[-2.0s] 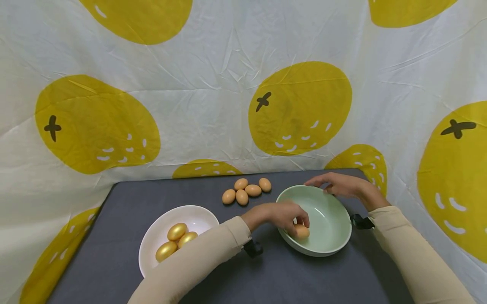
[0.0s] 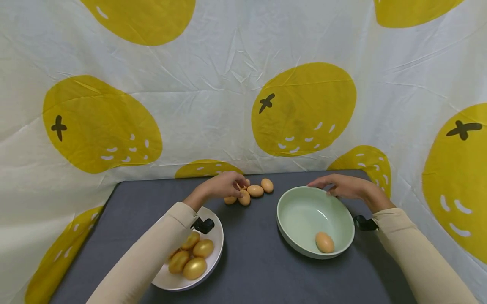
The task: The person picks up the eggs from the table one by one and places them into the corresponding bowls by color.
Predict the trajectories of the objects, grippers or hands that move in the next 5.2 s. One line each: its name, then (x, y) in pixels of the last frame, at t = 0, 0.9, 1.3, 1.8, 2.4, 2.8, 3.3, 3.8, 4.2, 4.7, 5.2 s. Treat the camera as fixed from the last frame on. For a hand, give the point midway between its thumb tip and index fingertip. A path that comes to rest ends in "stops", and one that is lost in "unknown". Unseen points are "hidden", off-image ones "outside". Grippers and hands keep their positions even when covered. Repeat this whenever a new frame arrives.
brown egg: (230, 198) (230, 200) (229, 203) (229, 204) (226, 202) (225, 200) (224, 200) (238, 204) (245, 213) (242, 213) (240, 212)
brown egg: (244, 198) (244, 198) (244, 198) (244, 198) (244, 198) (244, 198) (244, 198) (236, 214) (241, 221) (233, 218) (233, 218)
brown egg: (256, 191) (256, 191) (256, 191) (256, 191) (256, 191) (256, 191) (256, 191) (246, 221) (249, 225) (244, 224) (244, 224)
left hand: (250, 192) (239, 197) (238, 199) (237, 202) (234, 199) (231, 199) (229, 200) (244, 209) (252, 215) (249, 214) (247, 214)

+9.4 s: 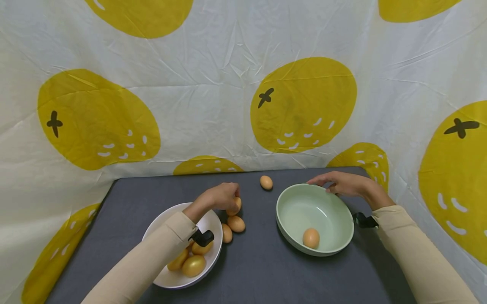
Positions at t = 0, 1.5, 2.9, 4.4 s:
brown egg: (234, 205) (269, 196) (292, 206) (301, 218)
left hand: (243, 204) (277, 198) (300, 208) (309, 221)

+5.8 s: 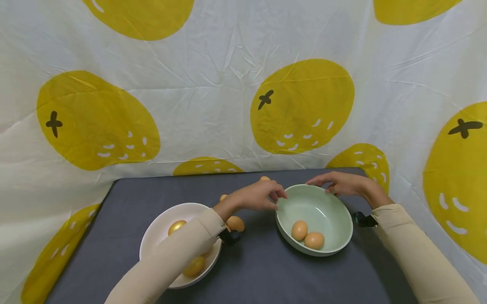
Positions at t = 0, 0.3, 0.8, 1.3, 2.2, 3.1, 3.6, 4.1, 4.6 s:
brown egg: (236, 224) (236, 224) (236, 224) (236, 224) (239, 223) (246, 202) (252, 197) (259, 200) (268, 201)
left hand: (287, 205) (272, 202) (254, 207) (246, 220) (245, 225) (253, 204) (259, 200) (265, 202) (275, 204)

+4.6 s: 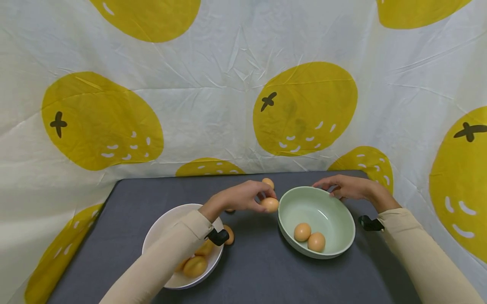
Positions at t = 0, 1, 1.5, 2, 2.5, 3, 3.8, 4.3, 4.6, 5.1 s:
brown egg: (270, 204) (291, 207) (297, 212) (301, 217) (303, 221) (299, 229) (294, 223) stops
left hand: (277, 208) (297, 208) (305, 214) (308, 218) (309, 223) (307, 229) (291, 208) (267, 198) (256, 195) (243, 194)

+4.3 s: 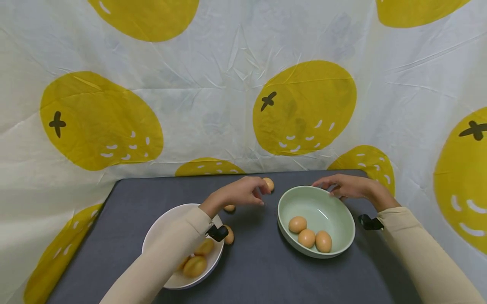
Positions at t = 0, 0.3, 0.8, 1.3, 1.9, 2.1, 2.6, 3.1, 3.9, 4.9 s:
brown egg: (229, 206) (229, 206) (229, 206) (229, 206) (229, 206) (229, 206) (230, 203) (230, 198) (236, 193) (254, 189)
left hand: (272, 201) (260, 198) (246, 198) (237, 197) (238, 200) (239, 200) (238, 202) (237, 199) (244, 191) (261, 188)

